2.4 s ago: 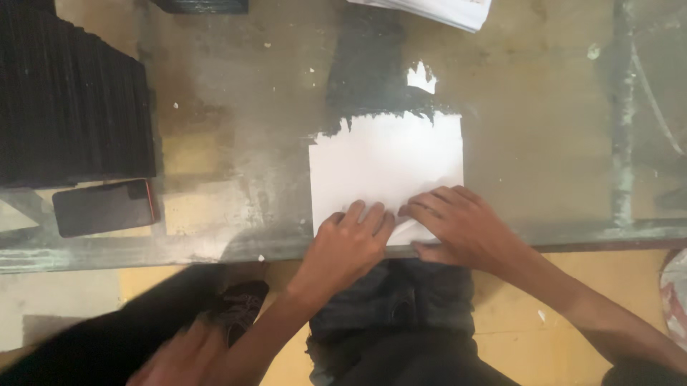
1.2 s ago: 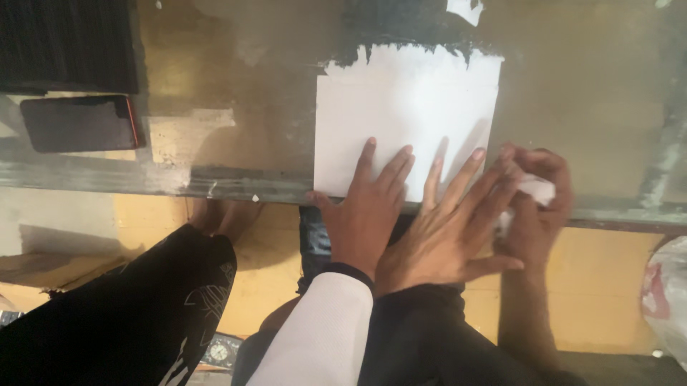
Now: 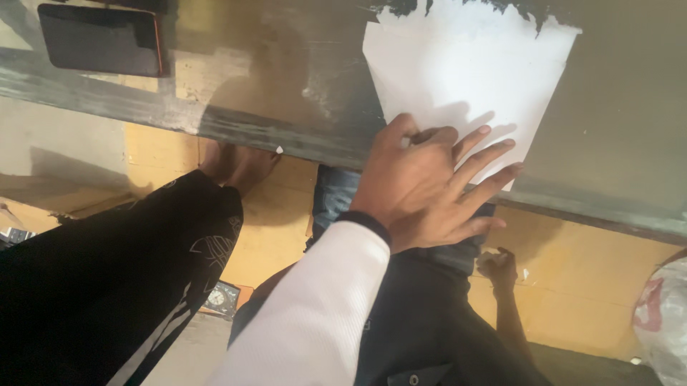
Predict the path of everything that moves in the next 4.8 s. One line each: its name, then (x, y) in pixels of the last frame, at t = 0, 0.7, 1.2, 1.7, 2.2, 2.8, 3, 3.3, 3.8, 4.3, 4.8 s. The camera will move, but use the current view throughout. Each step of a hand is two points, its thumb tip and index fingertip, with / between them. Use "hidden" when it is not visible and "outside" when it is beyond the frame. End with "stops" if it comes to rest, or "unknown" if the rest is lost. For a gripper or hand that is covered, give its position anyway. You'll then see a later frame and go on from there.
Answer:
large white paper sheet: (462, 102) (462, 102) (462, 102) (469, 123) (485, 120) (564, 148) (607, 182) (629, 280) (573, 242) hidden hidden
crumpled white paper wad: (491, 254) (492, 247) (494, 241) (512, 230) (512, 230) (512, 230) (512, 230) (512, 230) (512, 230) (512, 230) hidden
thin white paper strip: hidden hidden hidden hidden hidden (439, 182) (439, 182) (439, 182) (482, 192) (524, 195) (561, 270)
left hand: (415, 128)/(468, 137) (480, 223)/(491, 164) (404, 181)/(399, 156) (383, 134)/(367, 142) (432, 145)/(422, 149) (563, 249)/(573, 233) (597, 289)/(607, 284) (600, 367)/(611, 359) (488, 200)/(484, 190) (492, 199)/(507, 183) (516, 249)/(537, 235)
right hand: (481, 251)/(498, 241) (473, 232)/(489, 215) (481, 229)/(498, 225) (487, 216)/(521, 231) (544, 228)/(592, 253) (463, 201)/(515, 178) (512, 195)/(545, 180) (566, 243)/(590, 203) (565, 233)/(621, 231) (523, 266)/(587, 269) (529, 269)/(577, 231)

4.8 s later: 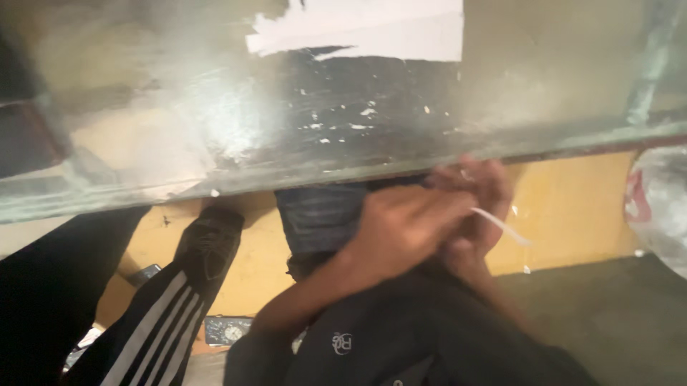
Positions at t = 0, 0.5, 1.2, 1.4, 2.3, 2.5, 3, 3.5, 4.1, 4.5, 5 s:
small torn white paper scrap: hidden hidden hidden hidden (295, 32) (320, 13) (606, 15) (606, 134) (614, 113) hidden hidden
left hand: (452, 215)/(464, 197) (413, 118)/(413, 64) (353, 79)/(357, 61) (255, 140)/(246, 123) (216, 225)/(181, 206) (187, 221)/(150, 209) (256, 107)/(228, 75) (381, 33)/(400, 13) (546, 164)/(572, 154) (430, 7)/outside (407, 17)/(408, 6)
right hand: (473, 228)/(509, 176) (504, 205)/(524, 185) (453, 118)/(481, 79) (416, 82)/(434, 33) (299, 40)/(307, 30) (315, 13)/(321, 7) (633, 29)/(584, 41) (599, 127)/(579, 134) (635, 118)/(617, 115) (511, 215)/(549, 210) (572, 165)/(638, 155)

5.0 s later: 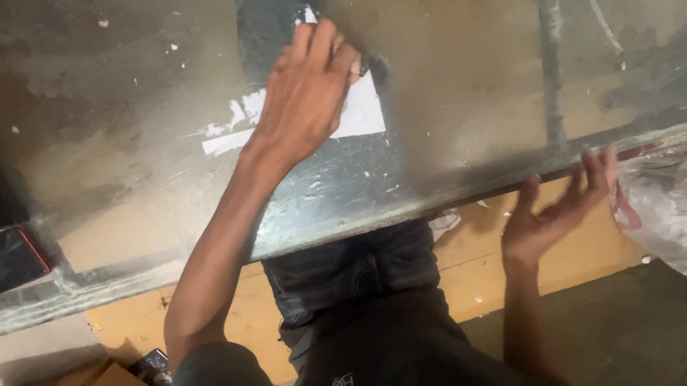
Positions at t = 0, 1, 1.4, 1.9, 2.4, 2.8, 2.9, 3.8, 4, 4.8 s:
left hand: (346, 74)/(345, 66) (211, 269)/(208, 277) (174, 269)/(185, 251) (190, 240)/(203, 220) (210, 241)/(217, 229) (225, 229)/(209, 224) (225, 231)/(212, 226) (157, 251)/(176, 204) (156, 256)/(178, 203) (154, 265)/(174, 207)
right hand: (525, 169)/(576, 152) (233, 124)/(209, 113) (234, 120)/(223, 117) (248, 122)/(232, 124) (247, 123)/(228, 121) (227, 120)/(213, 118) (226, 132)/(208, 129) (249, 139)/(230, 140) (225, 148)/(213, 134) (283, 125)/(282, 117)

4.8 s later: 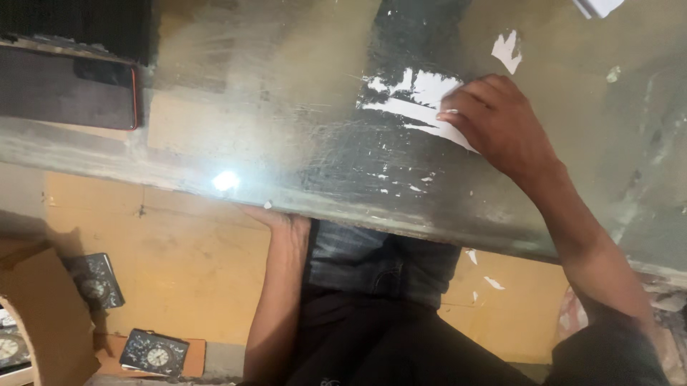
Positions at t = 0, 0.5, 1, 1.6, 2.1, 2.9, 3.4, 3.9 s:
left hand: (221, 191)/(255, 145) (228, 181)/(263, 138) (263, 172)/(284, 146) (299, 213)/(254, 188) (384, 163)/(357, 133) (377, 153)/(352, 124) (373, 153)/(349, 125) (372, 145)/(351, 121)
right hand: (438, 119)/(441, 111) (403, 113)/(402, 101) (549, 136)/(557, 128) (542, 119)/(553, 107) (539, 113)/(546, 107) (522, 138)/(527, 139) (500, 152)/(522, 138) (509, 133)/(520, 119)

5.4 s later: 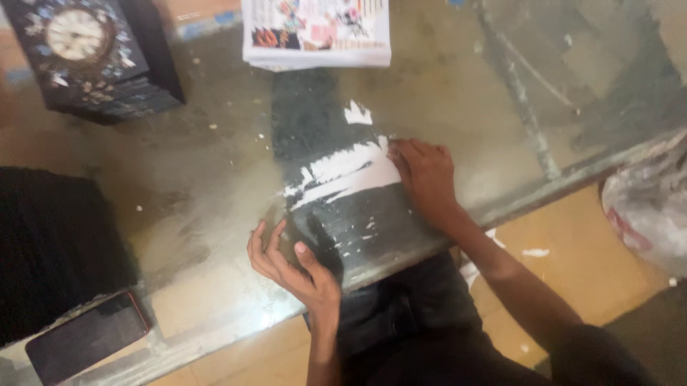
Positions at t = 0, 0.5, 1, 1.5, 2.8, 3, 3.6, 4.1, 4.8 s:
small torn white paper scrap: hidden hidden hidden hidden hidden hidden (434, 171) (430, 162) (424, 150)
left hand: (299, 243)/(287, 226) (305, 240)/(290, 222) (305, 236)/(290, 222) (300, 235)/(288, 222) (299, 246)/(292, 228) (297, 248)/(289, 229) (296, 246)/(290, 227) (295, 241)/(288, 221) (415, 168)/(404, 141)
right hand: (394, 158)/(395, 151) (389, 144)/(388, 141) (388, 143)/(387, 139) (384, 149)/(385, 146) (369, 168)/(366, 164) (369, 171)/(368, 167) (363, 187)/(366, 171) (419, 193)/(418, 188) (459, 272)/(461, 272)

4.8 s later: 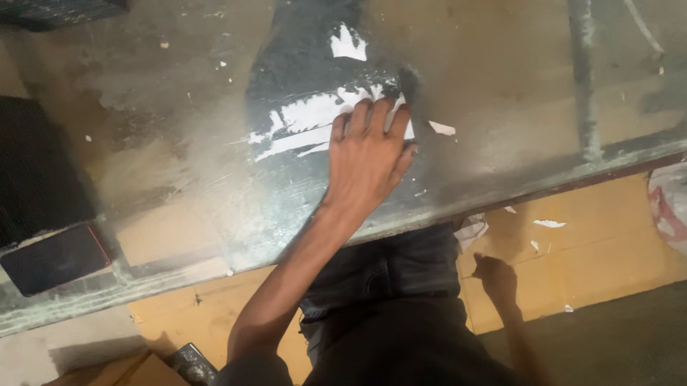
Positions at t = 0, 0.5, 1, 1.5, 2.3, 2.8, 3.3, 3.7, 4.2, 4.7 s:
left hand: (409, 148)/(400, 111) (414, 125)/(411, 93) (416, 119)/(412, 86) (409, 112)/(407, 84) (397, 109)/(399, 81) (408, 111)/(399, 80) (396, 99)/(400, 80) (390, 107)/(409, 90) (385, 116)/(409, 98) (395, 117)/(410, 98)
right hand: (471, 255)/(474, 256) (500, 216)/(533, 197) (556, 162)/(606, 178) (552, 161)/(608, 176) (546, 156)/(602, 170) (547, 157)/(604, 169) (551, 161)/(609, 173) (560, 163)/(611, 180) (553, 164)/(608, 179) (552, 163)/(607, 177)

